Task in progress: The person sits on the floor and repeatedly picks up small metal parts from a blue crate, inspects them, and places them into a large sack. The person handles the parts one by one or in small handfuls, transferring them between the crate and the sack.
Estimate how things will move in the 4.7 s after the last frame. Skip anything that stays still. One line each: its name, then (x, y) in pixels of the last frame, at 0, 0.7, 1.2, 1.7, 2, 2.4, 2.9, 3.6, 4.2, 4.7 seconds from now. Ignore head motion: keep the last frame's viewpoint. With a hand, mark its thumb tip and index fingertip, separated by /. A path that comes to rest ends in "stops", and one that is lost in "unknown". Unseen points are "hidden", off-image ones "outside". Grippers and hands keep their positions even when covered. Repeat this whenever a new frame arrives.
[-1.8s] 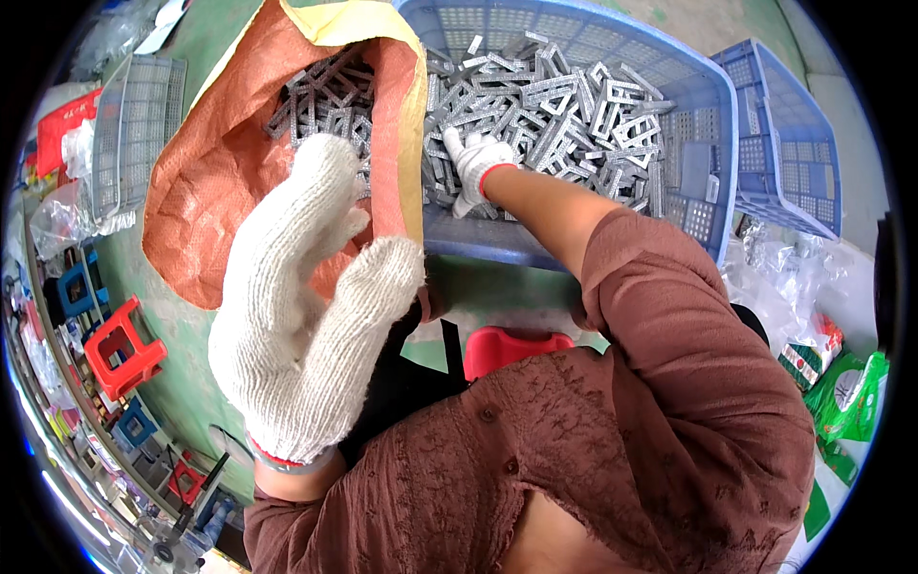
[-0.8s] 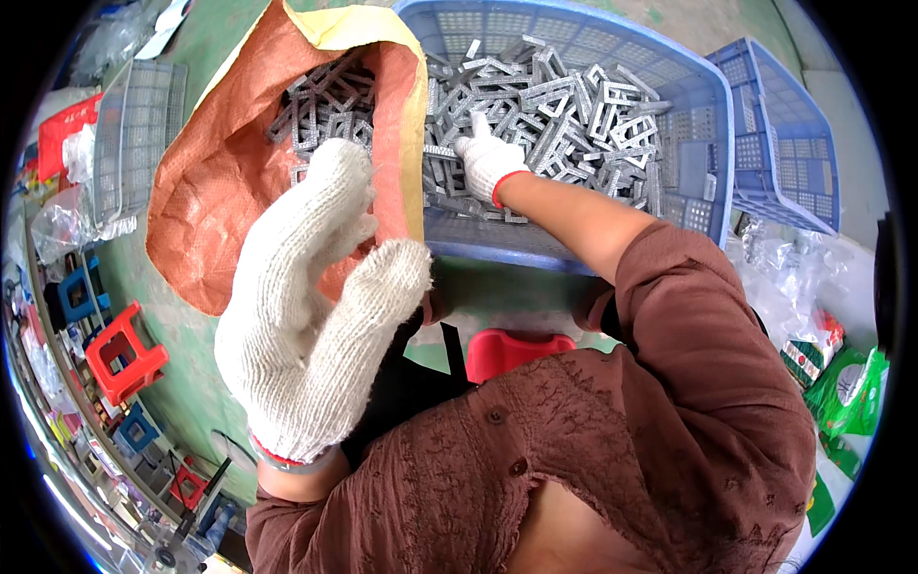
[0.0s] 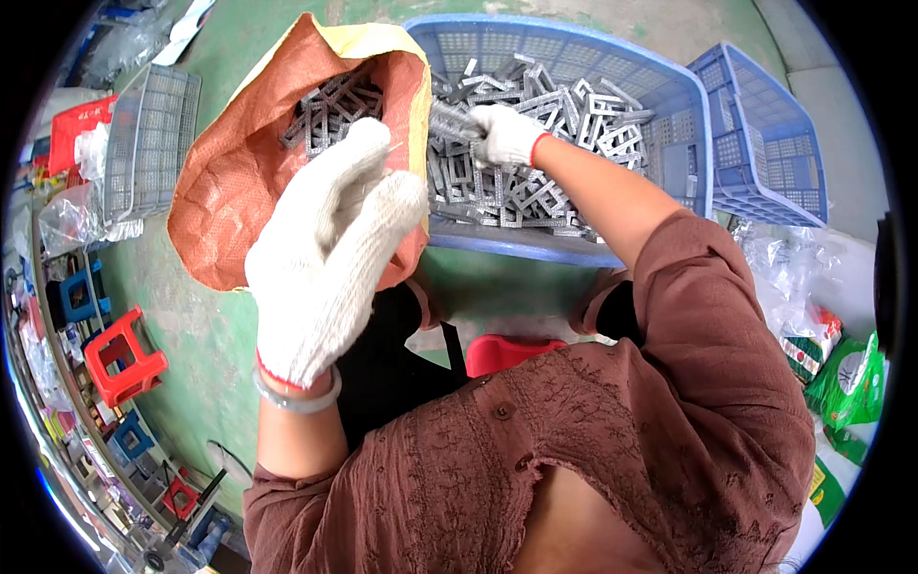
rectangular silver metal frame: (453, 129) (611, 241) (625, 230) (608, 217) (611, 219) (607, 225) (587, 210) (589, 247) (589, 253) (630, 231)
rectangular silver metal frame: (456, 116) (721, 156) (711, 180) (695, 187) (697, 189) (694, 182) (696, 192) (683, 220) (664, 230) (710, 182)
left hand: (396, 202)/(369, 148) (615, 298)/(597, 246) (568, 252)/(584, 201) (538, 233)/(558, 183) (544, 236)/(562, 186) (544, 240)/(564, 189) (541, 219)/(552, 171) (563, 212)/(565, 169) (575, 224)/(585, 188) (596, 285)/(607, 207)
right hand: (482, 157)/(472, 140) (667, 207)/(674, 173) (673, 245)/(671, 191) (661, 243)/(653, 209) (659, 245)/(652, 211) (658, 242)/(655, 205) (644, 261)/(642, 209) (616, 313)/(650, 238) (613, 315)/(650, 256) (680, 232)/(674, 206)

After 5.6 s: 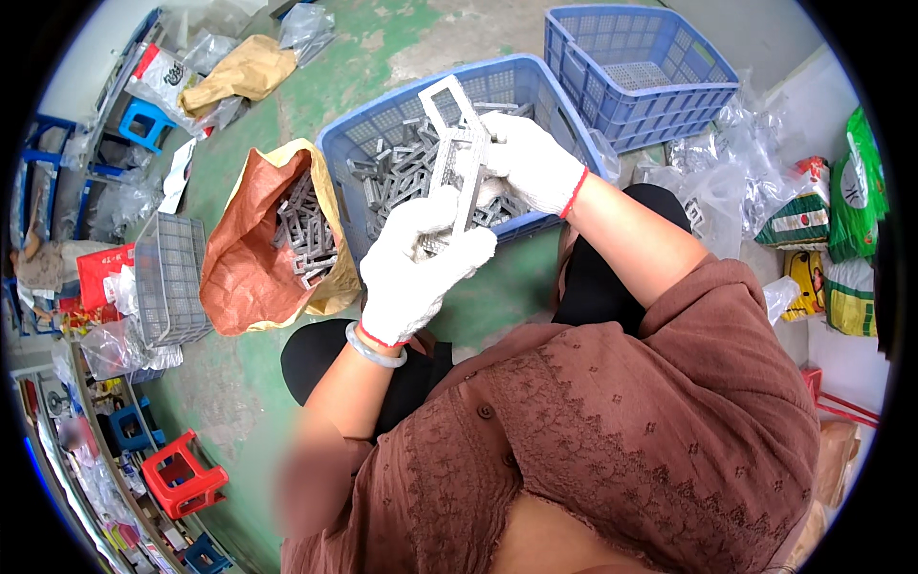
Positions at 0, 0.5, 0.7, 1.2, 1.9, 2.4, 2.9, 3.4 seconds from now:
rectangular silver metal frame: (453, 184) (458, 200) (459, 206) stops
rectangular silver metal frame: (456, 121) (455, 128) (453, 132) (452, 133) (451, 138) (454, 143) (455, 147) (454, 152)
left hand: (477, 249)/(452, 205) (500, 254)/(467, 218) (506, 259)/(468, 224) (504, 258)/(471, 224) (500, 262)/(485, 225) (497, 263)/(487, 227) (491, 251)/(488, 226) (505, 271)/(487, 214)
right hand: (463, 151)/(452, 149) (459, 162)/(448, 157) (457, 168)/(447, 161) (462, 167)/(452, 165) (458, 173)/(461, 171) (459, 177)/(462, 177) stops

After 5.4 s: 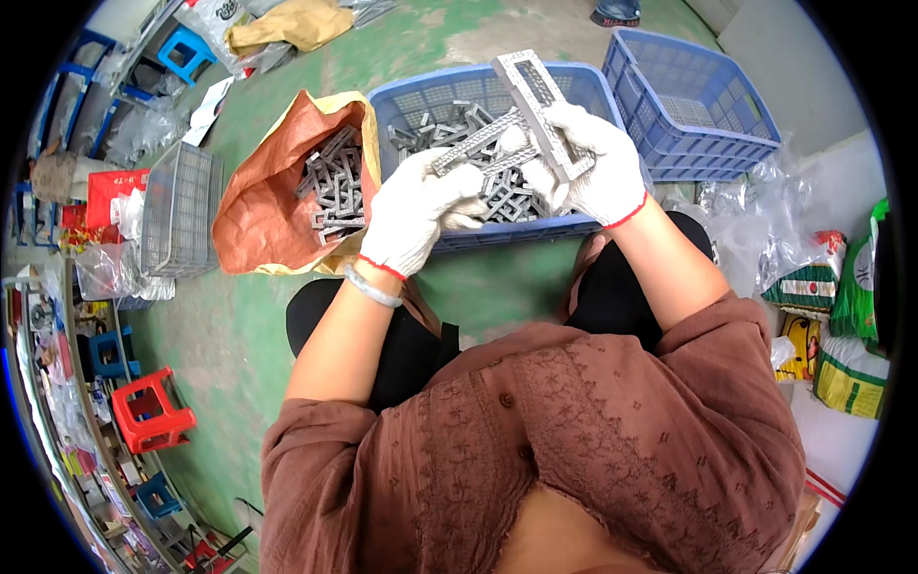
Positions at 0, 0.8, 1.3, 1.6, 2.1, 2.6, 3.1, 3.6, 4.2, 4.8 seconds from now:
rectangular silver metal frame: (485, 148) (470, 151) (468, 147) (471, 150) (469, 155) (470, 157) (488, 170) (510, 185) stops
rectangular silver metal frame: (544, 116) (532, 131) (549, 108) (552, 106) (546, 111) (542, 109) (548, 105) (538, 108) (521, 112) (521, 110)
left hand: (466, 174)/(455, 156) (443, 162)/(429, 127) (456, 183)/(376, 111) (442, 188)/(371, 112) (441, 192)/(373, 113) (460, 192)/(432, 142) (490, 210)/(462, 162) (533, 234)/(515, 214) (528, 251)/(541, 226) (522, 253)/(535, 224)
right hand: (563, 109)/(521, 111) (538, 133)/(503, 120) (561, 99)/(520, 84) (565, 93)/(520, 83) (558, 100)/(517, 91) (536, 122)/(510, 100) (540, 126)/(535, 118) (519, 118)/(499, 114) (512, 113)/(482, 119) (512, 113)/(487, 116)

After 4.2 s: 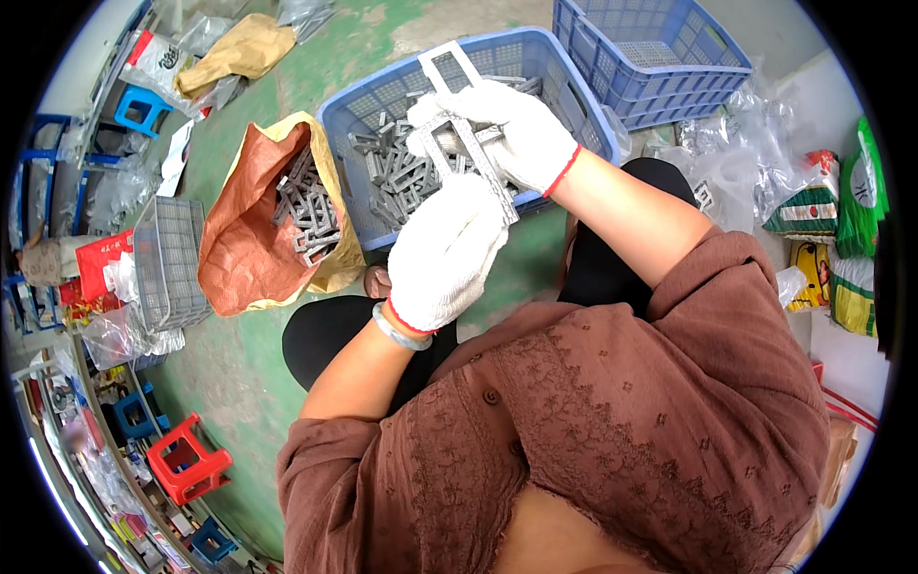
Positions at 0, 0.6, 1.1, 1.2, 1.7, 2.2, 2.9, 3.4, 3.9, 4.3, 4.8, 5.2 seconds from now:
rectangular silver metal frame: (468, 169) (466, 170) (466, 172) (466, 171) (459, 162) (457, 164) (437, 156) (402, 160) (392, 161) (384, 162) (261, 184) hidden
rectangular silver metal frame: (462, 93) (461, 92) (465, 88) (465, 86) (475, 77) (478, 74) (483, 71) (472, 81) (464, 86) (460, 90) (458, 92) (427, 116)
left hand: (501, 236)/(506, 210) (495, 239)/(499, 209) (495, 237)/(485, 198) (496, 237)/(483, 194) (486, 219)/(457, 190) (472, 218)/(450, 185) (437, 207)/(407, 165) (371, 195)/(360, 153) (357, 190)/(357, 154) (348, 189)/(346, 157) (253, 210)/(243, 197) (310, 166)/(338, 153)
right hand: (452, 97)/(425, 110) (452, 97)/(427, 106) (456, 91)/(428, 105) (458, 89)/(431, 102) (467, 75)/(448, 83) (476, 70)/(454, 78) (480, 67)/(458, 76) (471, 78)/(447, 90) (465, 85)/(441, 98) (468, 68)/(436, 89) (489, 40)/(427, 83) (424, 155)/(424, 146)

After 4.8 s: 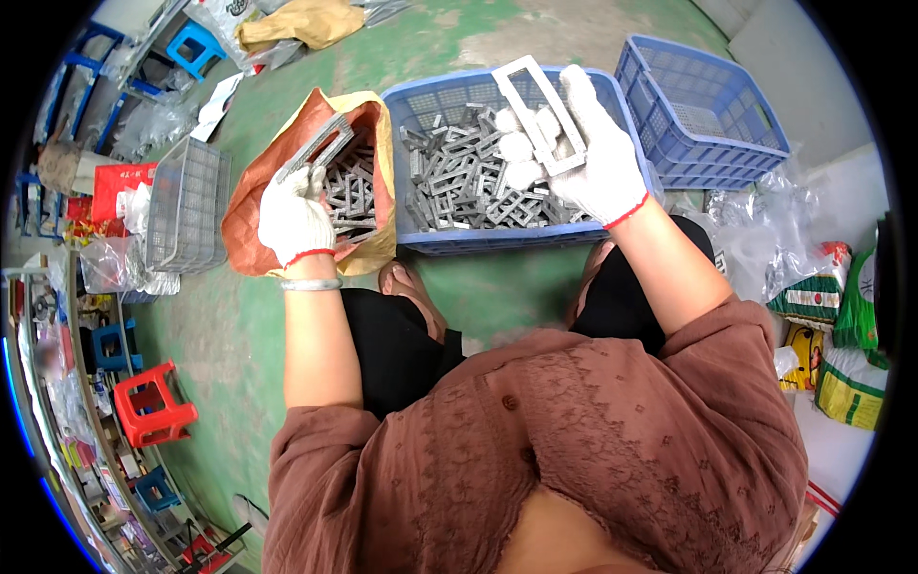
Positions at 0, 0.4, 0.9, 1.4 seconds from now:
rectangular silver metal frame: (539, 116) (505, 130) (477, 167) (480, 168)
left hand: (300, 172)/(291, 157) (382, 143)/(406, 140) (447, 173)/(467, 157) (439, 185)/(448, 155)
right hand: (578, 77)/(514, 100) (496, 164)/(493, 156) (496, 180)/(493, 105) (510, 175)/(507, 106)

